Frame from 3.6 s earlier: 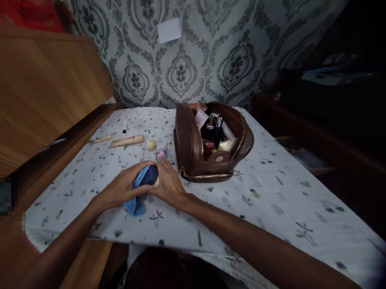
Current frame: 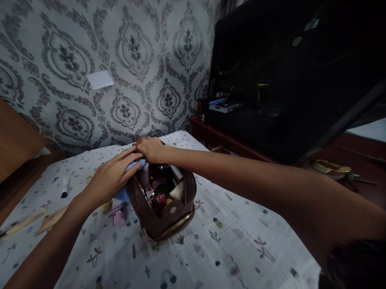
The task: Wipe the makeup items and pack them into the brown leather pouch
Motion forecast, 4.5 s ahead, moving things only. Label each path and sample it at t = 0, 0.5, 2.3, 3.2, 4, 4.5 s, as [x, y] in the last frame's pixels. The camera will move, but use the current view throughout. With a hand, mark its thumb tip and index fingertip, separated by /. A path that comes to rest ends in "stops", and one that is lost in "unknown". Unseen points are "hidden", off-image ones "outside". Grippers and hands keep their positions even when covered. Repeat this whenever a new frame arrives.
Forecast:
blue cleaning cloth: [125, 189] [108, 192] [69, 207] outside [75, 288] [71, 273]
white tube with black cap: [65, 187] [65, 187] hidden [118, 209] [107, 247] [104, 243]
left hand: [141, 165]/[143, 156] [116, 168]/[117, 164] [69, 186]/[64, 185] [81, 248]/[95, 234] [75, 242]/[84, 241] [56, 245]/[63, 234]

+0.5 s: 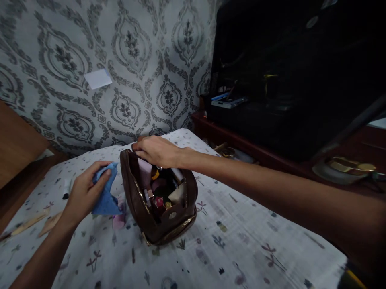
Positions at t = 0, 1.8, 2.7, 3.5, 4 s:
blue cleaning cloth: [105, 195] [71, 208] outside outside [69, 278]
white tube with black cap: [67, 188] hidden [114, 214] [102, 253] [100, 248]
left hand: [112, 170]/[114, 165] [70, 188]/[65, 187] [78, 254]/[93, 238] [73, 247]/[83, 245] [53, 249]/[62, 238]

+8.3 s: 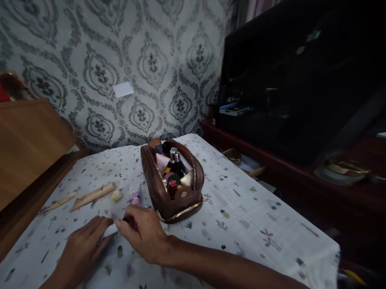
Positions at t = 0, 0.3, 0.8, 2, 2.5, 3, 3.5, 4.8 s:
blue cleaning cloth: [101, 238] [119, 247] [130, 249] [158, 179] [153, 179] [153, 179] [153, 179] [116, 219]
white tube with black cap: [112, 229] [132, 235] [158, 223] [164, 125] [153, 140] [152, 142] hidden hidden
left hand: [113, 232]/[114, 224] [127, 250]/[133, 229] [138, 208]/[131, 231] [166, 177]/[167, 172] [159, 181]/[165, 172] [160, 181]/[165, 172] [160, 181]/[165, 172] [121, 227]/[121, 206]
right hand: [117, 221]/[126, 226] [139, 231]/[139, 226] [184, 236]/[182, 228] [164, 120]/[166, 121] [154, 135]/[150, 136] [153, 143]/[154, 149] [154, 150]/[149, 145] [164, 200]/[156, 201]

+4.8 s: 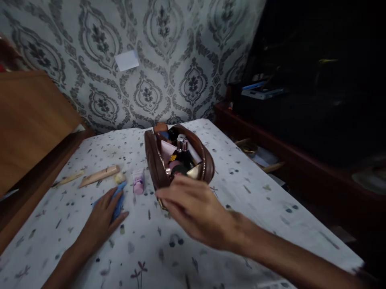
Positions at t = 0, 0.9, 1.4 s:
blue cleaning cloth: [118, 202] [115, 187] hidden
small pale yellow jar: [119, 177] [120, 183] [130, 216]
left hand: [123, 210]/[123, 191] [125, 184]/[125, 177] [125, 202]/[126, 215]
right hand: [165, 200]/[156, 200] [131, 215]/[127, 201] [133, 204]/[129, 214]

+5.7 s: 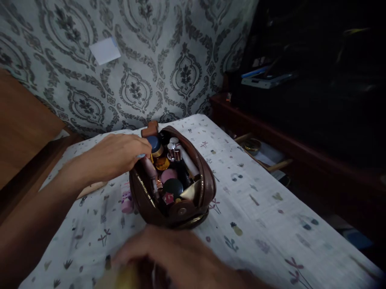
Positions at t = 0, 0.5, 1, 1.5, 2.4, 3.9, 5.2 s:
blue cleaning cloth: hidden hidden hidden hidden [139, 154] [123, 211] hidden
pink and purple cream tube: [127, 200] [127, 200] [127, 200] [127, 200] [127, 200] hidden [121, 213]

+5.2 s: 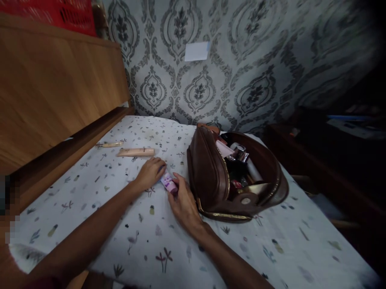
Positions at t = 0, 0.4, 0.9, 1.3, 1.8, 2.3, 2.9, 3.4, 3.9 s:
blue cleaning cloth: hidden hidden hidden [146, 174] [161, 178] [161, 185] [170, 192] [164, 193] [161, 189]
pink and purple cream tube: [168, 182] [164, 184] [162, 187] [155, 185] [166, 188] [170, 189] [180, 184] [181, 198] [173, 189]
left hand: [166, 167]/[167, 170] [162, 163]/[164, 166] [168, 171]/[160, 179] [158, 158]/[153, 169] [166, 163]/[163, 170] [167, 172]/[163, 176] [177, 172]/[174, 179] [177, 175]/[180, 175] [179, 179]/[171, 179]
right hand: [172, 192]/[171, 174] [170, 194]/[166, 184] [169, 193]/[165, 187] [166, 195]/[160, 189] [168, 190]/[170, 190] [170, 186]/[174, 190] [171, 189]/[174, 186] [178, 198]/[166, 189] [166, 200]/[164, 188]

